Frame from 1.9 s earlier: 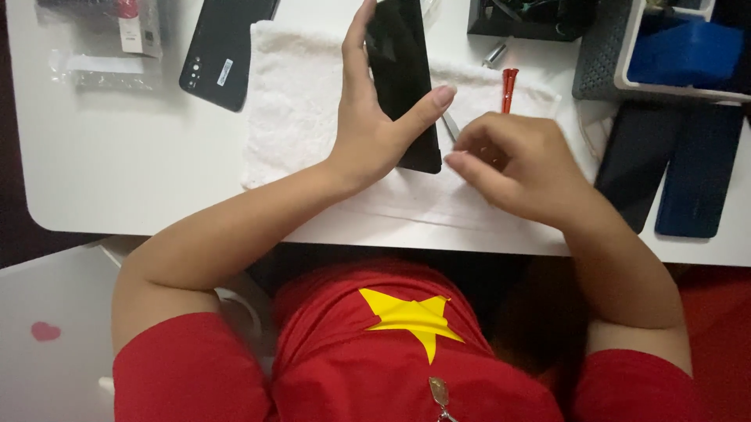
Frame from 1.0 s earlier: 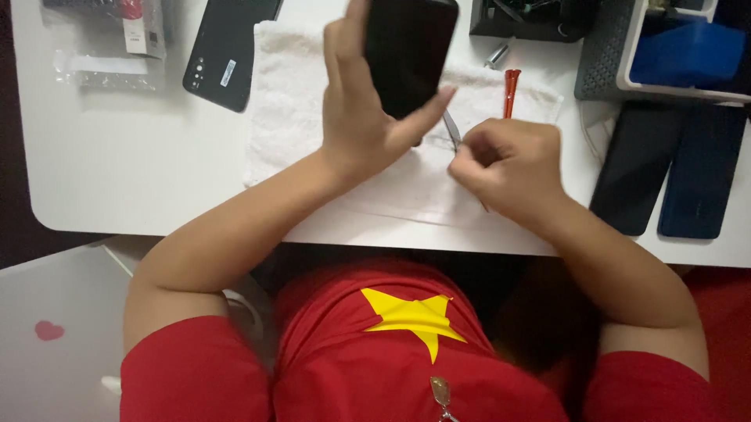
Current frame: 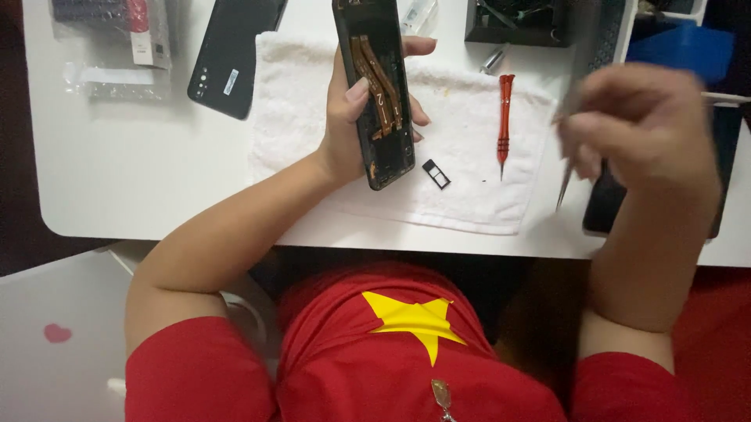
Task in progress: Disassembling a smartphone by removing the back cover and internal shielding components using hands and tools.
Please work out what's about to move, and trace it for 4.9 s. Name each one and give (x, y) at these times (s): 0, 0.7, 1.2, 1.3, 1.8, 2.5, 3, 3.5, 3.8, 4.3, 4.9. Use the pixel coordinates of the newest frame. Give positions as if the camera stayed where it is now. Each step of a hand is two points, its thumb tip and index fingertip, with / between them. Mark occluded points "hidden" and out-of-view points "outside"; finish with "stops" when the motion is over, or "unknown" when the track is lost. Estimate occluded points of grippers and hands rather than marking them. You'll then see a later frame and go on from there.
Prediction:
black smartphone body: (378, 91) (380, 95) (386, 89) (397, 89) (409, 91) (415, 95) (418, 95) (424, 90) (425, 90) (430, 92) (442, 101)
metal tweezers: (571, 147) (713, 29) (709, 31) (681, 45) stops
left hand: (370, 76)/(396, 39) (386, 79)/(360, 5) (402, 82)/(357, 6) (415, 85)/(358, 3) (435, 96)/(366, 6) (444, 114)/(373, 16) (450, 123)/(380, 20) (462, 135)/(389, 11) (455, 144)/(399, 12) (441, 150)/(409, 15) (452, 161)/(432, 32)
right hand: (560, 118)/(559, 122) (685, 28)/(717, 7) (672, 28)/(722, 43) (735, 20)/(729, 93) (447, 159)/(442, 143) (447, 163)/(442, 147) (458, 164)/(444, 146) (470, 152)/(459, 160) (463, 156)/(452, 124) (462, 152)/(457, 135) (464, 150)/(464, 159)

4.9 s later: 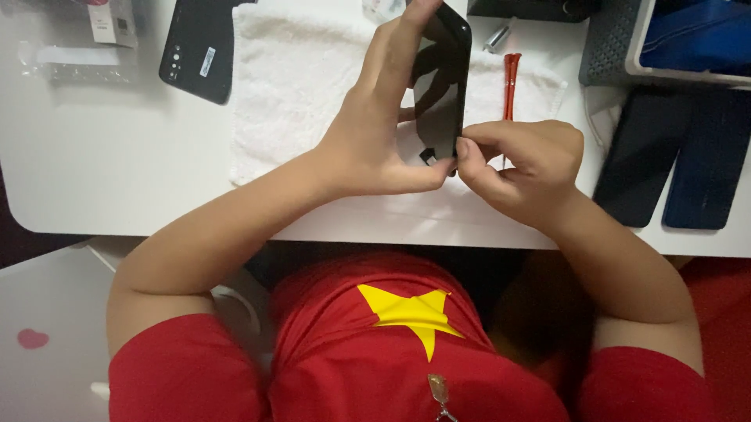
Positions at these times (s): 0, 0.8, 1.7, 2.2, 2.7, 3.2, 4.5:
black smartphone body: (441, 84) (452, 102) (465, 122) (464, 128) (462, 135) (453, 129) (442, 138)
left hand: (452, 151)/(432, 4) (468, 156)/(456, 44) (485, 171)/(484, 93) (488, 172)/(489, 104) (487, 170)/(500, 102) (456, 158)/(444, 51) (434, 156)/(471, 72)
right hand: (465, 138)/(465, 148) (484, 145)/(486, 123) (521, 155)/(512, 113) (517, 165)/(510, 123) (531, 156)/(522, 111) (515, 135)/(516, 114) (487, 115)/(478, 78)

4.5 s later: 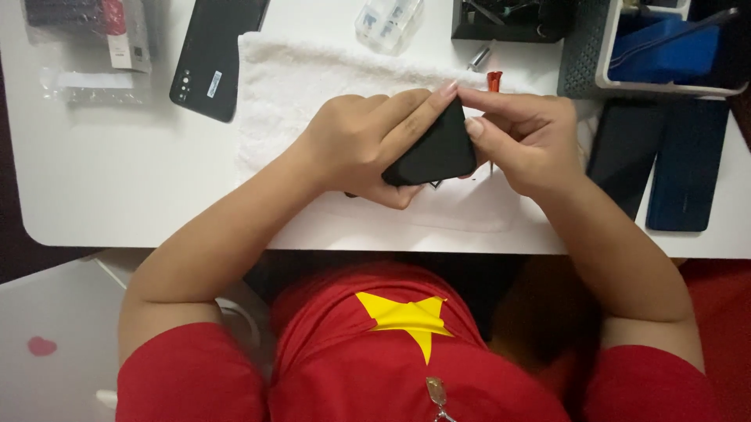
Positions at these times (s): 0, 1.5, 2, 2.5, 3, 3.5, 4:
black smartphone body: (429, 150) (421, 150) (394, 128) (404, 146) (393, 134) (394, 147) (392, 132)
black plastic phone midframe: hidden hidden (398, 133) (407, 151) (397, 140) (397, 152) (397, 140)
left hand: (423, 166)/(451, 90) (419, 174)/(452, 106) (403, 107)/(440, 118) (415, 147)/(455, 99) (406, 120)/(437, 128) (412, 148)/(447, 108) (407, 115)/(436, 125)
right hand: (470, 128)/(461, 96) (466, 104)/(449, 96) (468, 100)/(478, 95) (469, 108)/(478, 87) (467, 106)/(475, 99) (460, 109)/(461, 101) (462, 111)/(472, 109)

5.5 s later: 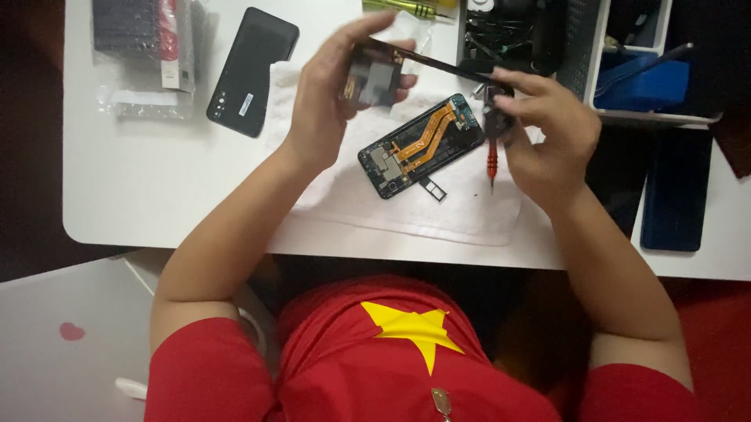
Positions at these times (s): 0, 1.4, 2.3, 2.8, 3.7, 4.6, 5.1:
black plastic phone midframe: (428, 84) (444, 92) (276, 105) stops
left hand: (345, 42)/(389, 20) (364, 37)/(419, 23) (302, 38)/(291, 17) (399, 197)/(393, 124) (432, 175)/(430, 112) stops
right hand: (493, 107)/(501, 103) (536, 87)/(530, 66) (453, 176)/(446, 99) (460, 137)/(457, 101) (465, 110)/(464, 105) (472, 102)/(468, 105) (476, 108)/(463, 100)

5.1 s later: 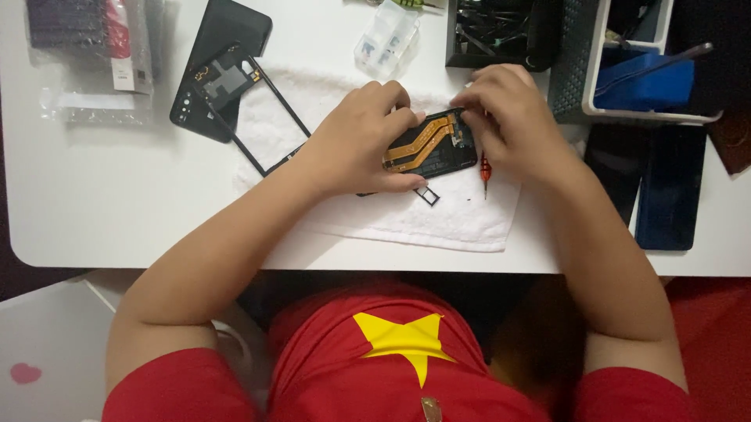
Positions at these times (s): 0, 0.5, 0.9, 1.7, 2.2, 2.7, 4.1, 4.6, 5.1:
left hand: (422, 187)/(416, 121) (413, 176)/(423, 105) (369, 182)/(379, 110) (395, 193)/(406, 117) (394, 192)/(406, 119) (396, 193)/(395, 136) stops
right hand: (468, 110)/(454, 102) (467, 142)/(459, 105) (468, 144)/(462, 114) (429, 131)/(424, 130) (413, 128)/(410, 135) (411, 127)/(415, 134) (414, 134)/(412, 139) (419, 135)/(420, 144) (416, 148)/(411, 153)

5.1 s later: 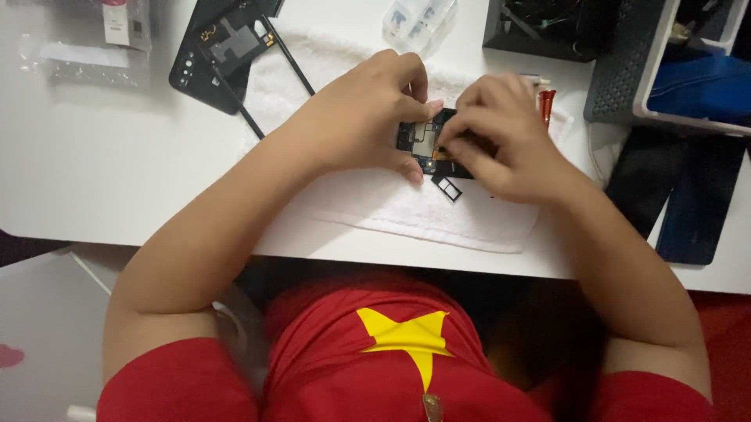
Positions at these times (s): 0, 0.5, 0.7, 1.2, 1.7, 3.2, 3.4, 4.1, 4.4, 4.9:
left hand: (421, 183)/(427, 122) (417, 185)/(424, 124) (418, 183)/(425, 124) (422, 180)/(421, 128) (407, 183)/(412, 121) (468, 176)/(486, 147) stops
right hand: (446, 139)/(440, 144) (441, 143)/(437, 152) (439, 142)/(438, 153) (443, 139)/(442, 152) (511, 105)/(503, 109) (495, 118)/(489, 118) stops

